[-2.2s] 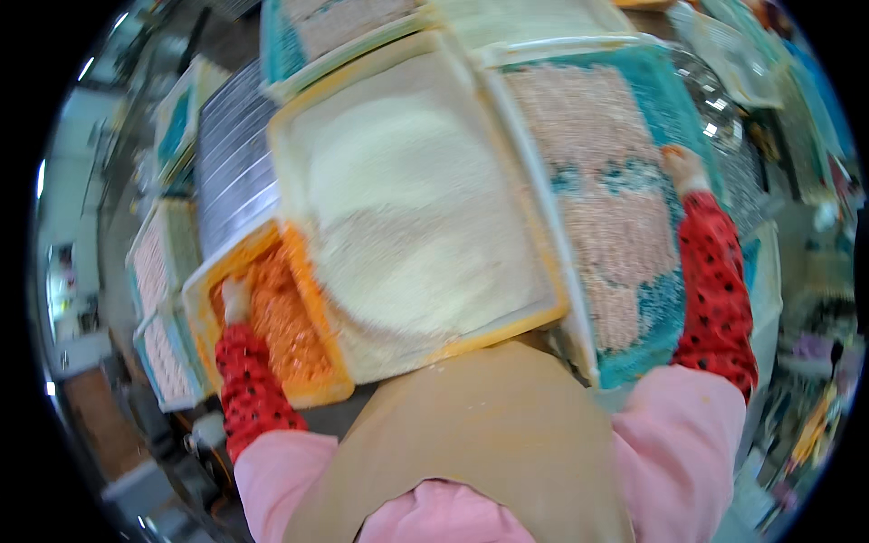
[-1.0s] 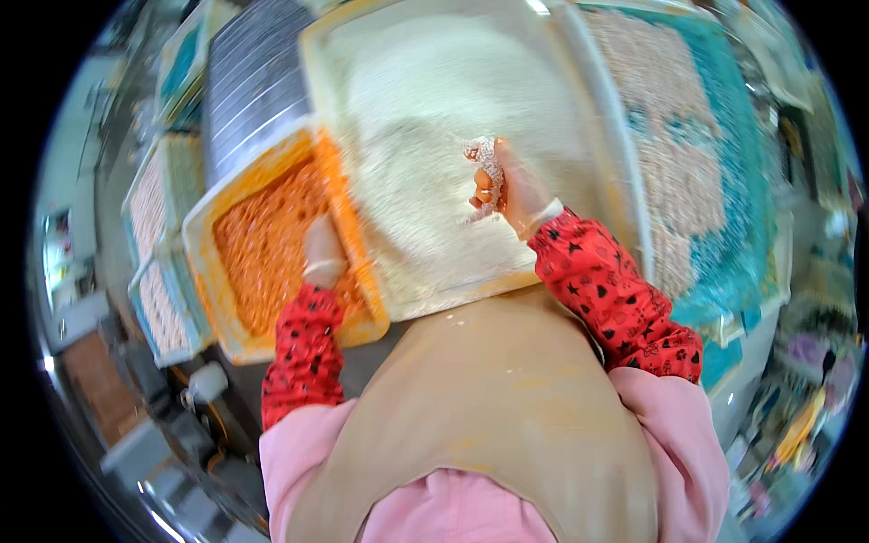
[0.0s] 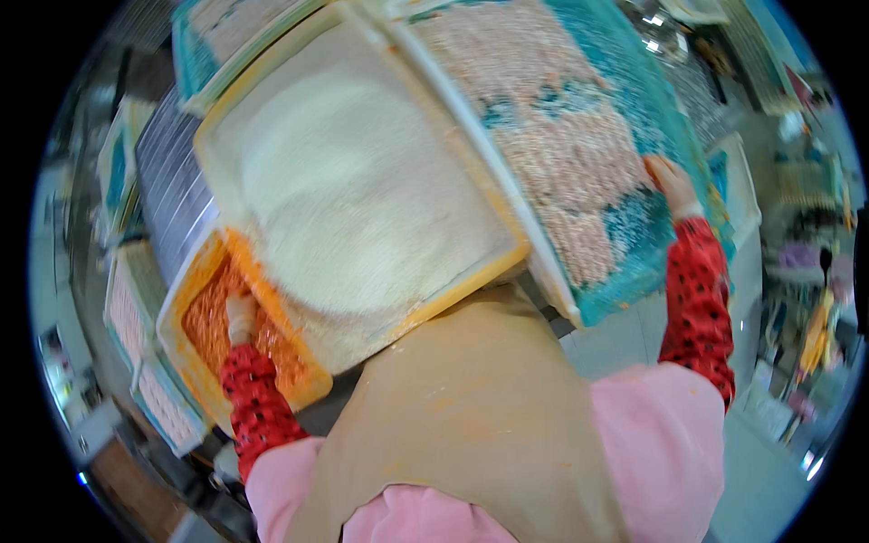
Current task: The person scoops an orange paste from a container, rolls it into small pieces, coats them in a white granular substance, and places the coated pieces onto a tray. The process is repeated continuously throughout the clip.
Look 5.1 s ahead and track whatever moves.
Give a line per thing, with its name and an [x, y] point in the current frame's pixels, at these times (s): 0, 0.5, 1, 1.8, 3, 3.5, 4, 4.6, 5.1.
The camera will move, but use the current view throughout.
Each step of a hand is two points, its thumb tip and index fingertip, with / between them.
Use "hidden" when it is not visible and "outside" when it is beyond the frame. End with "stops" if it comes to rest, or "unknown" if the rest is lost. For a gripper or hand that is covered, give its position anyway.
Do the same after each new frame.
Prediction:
orange paste strip: hidden [255, 261] [331, 261] [655, 177] hidden hidden hidden hidden hidden
orange paste strip: hidden hidden hidden hidden [229, 257] [330, 236] [362, 231] [372, 235] [598, 175]
left hand: [254, 290]/[254, 287] [254, 257]/[267, 252] [291, 258]/[286, 254] [243, 276]/[240, 267] [200, 249]/[208, 241] [291, 241]/[293, 235] [273, 247]/[271, 238] [253, 270]/[248, 258] [311, 223]/[310, 209]
right hand: [653, 162]/[646, 157] [515, 190]/[501, 176] [351, 273]/[342, 243] [663, 138]/[648, 140] [580, 193]/[564, 179] [374, 232]/[381, 218] [401, 232]/[405, 224] [388, 242]/[384, 218] [624, 146]/[600, 144]

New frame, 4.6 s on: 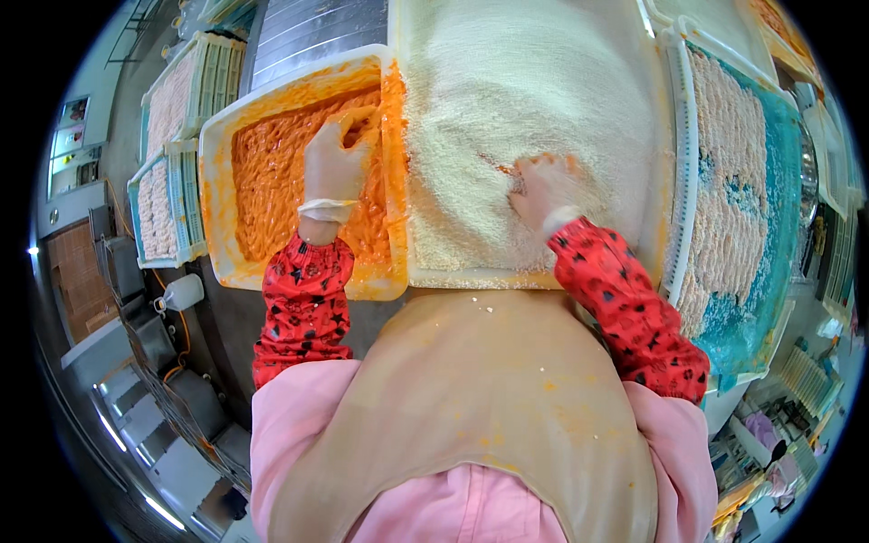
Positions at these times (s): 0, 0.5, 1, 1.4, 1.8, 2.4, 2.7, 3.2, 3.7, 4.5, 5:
orange paste strip: [505, 168] [731, 258] hidden hidden hidden hidden hidden hidden hidden hidden hidden
short orange paste strip: hidden [531, 135] [543, 140] [543, 140] [543, 140] [543, 140] [529, 120] [555, 139] [775, 299] hidden hidden
short orange paste strip: hidden hidden hidden hidden hidden [513, 130] [482, 117] hidden hidden hidden hidden
left hand: [376, 126]/[375, 110] [474, 119]/[477, 104] [346, 155]/[342, 148] [352, 176]/[347, 172] [326, 130]/[327, 127] [502, 126]/[503, 118] [471, 97]/[468, 90] [354, 107]/[347, 98] [312, 105]/[315, 97] [308, 87]/[310, 81] [497, 130]/[502, 123]
right hand: [518, 185]/[526, 161] [761, 253]/[745, 236] [782, 238]/[775, 231] [756, 300]/[752, 288] [722, 290]/[718, 269] [621, 179]/[614, 165] [506, 142]/[515, 124] [550, 112]/[521, 122] [792, 283]/[784, 275] [759, 263]/[763, 254] [625, 170]/[618, 163]

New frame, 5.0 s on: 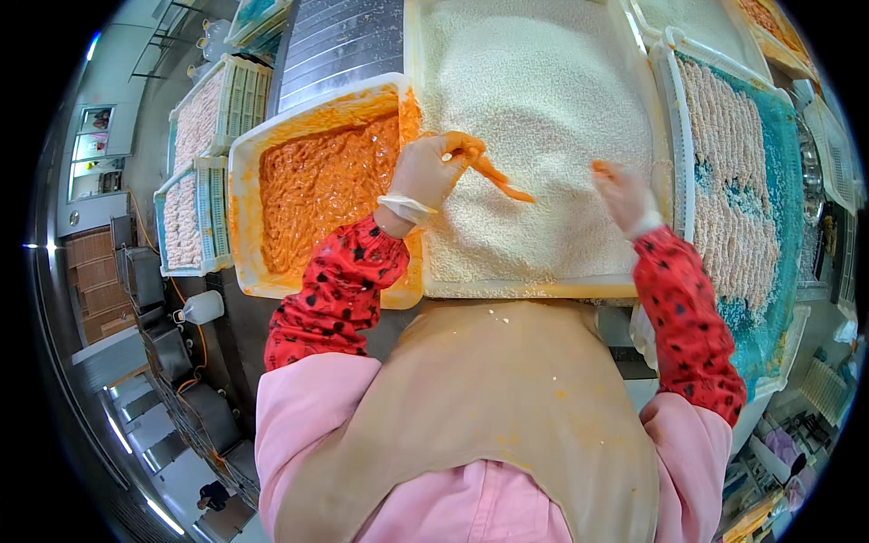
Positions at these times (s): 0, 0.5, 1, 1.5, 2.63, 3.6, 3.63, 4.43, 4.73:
orange paste strip: [501, 182] [481, 172] [623, 199] [770, 279] hidden hidden hidden hidden hidden
orange paste strip: hidden [430, 148] [491, 152] [507, 174] [531, 184] [777, 296] [776, 290] hidden hidden
left hand: [469, 152]/[474, 146] [410, 140]/[414, 127] [489, 136]/[491, 127] [376, 124]/[376, 112] [347, 225]/[340, 220] [302, 157]/[299, 157] [299, 160]/[295, 159] [368, 163]/[379, 160] [350, 274]/[354, 255]
right hand: [600, 175]/[596, 170] [514, 199]/[524, 174] [652, 156]/[617, 158] [795, 250]/[789, 251] [522, 210]/[535, 184] [792, 279]/[796, 276] [791, 273]/[796, 270] [689, 314]/[690, 285] [574, 275]/[589, 273]

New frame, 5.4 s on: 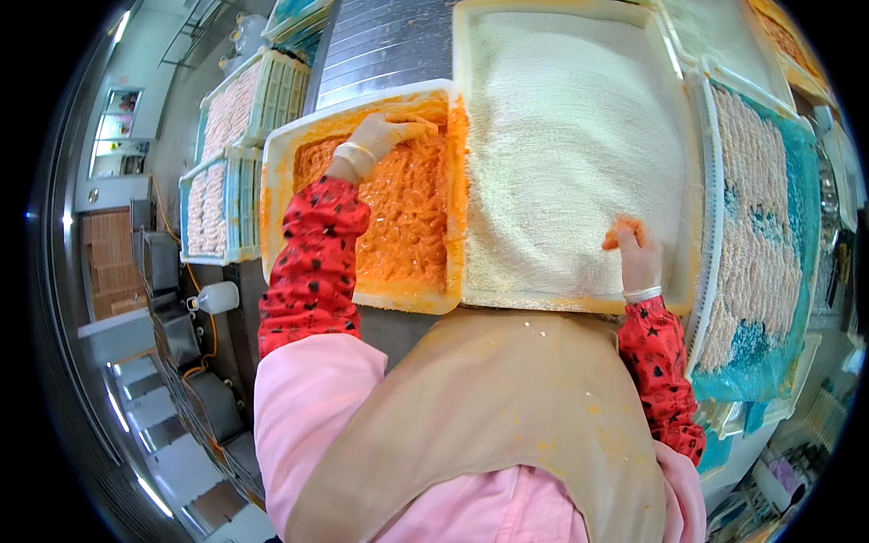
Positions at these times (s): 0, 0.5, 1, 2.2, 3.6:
orange paste strip: [426, 133] [587, 205] [566, 210] [783, 193] hidden
left hand: [425, 125]/[434, 129] [570, 206]/[571, 179] [444, 172]/[447, 153] [385, 190]/[382, 193] [444, 180]/[446, 164]
right hand: [621, 229]/[618, 215] [594, 226]/[596, 223] [559, 220]/[571, 220] [801, 169]/[788, 166] [567, 249]/[574, 214]

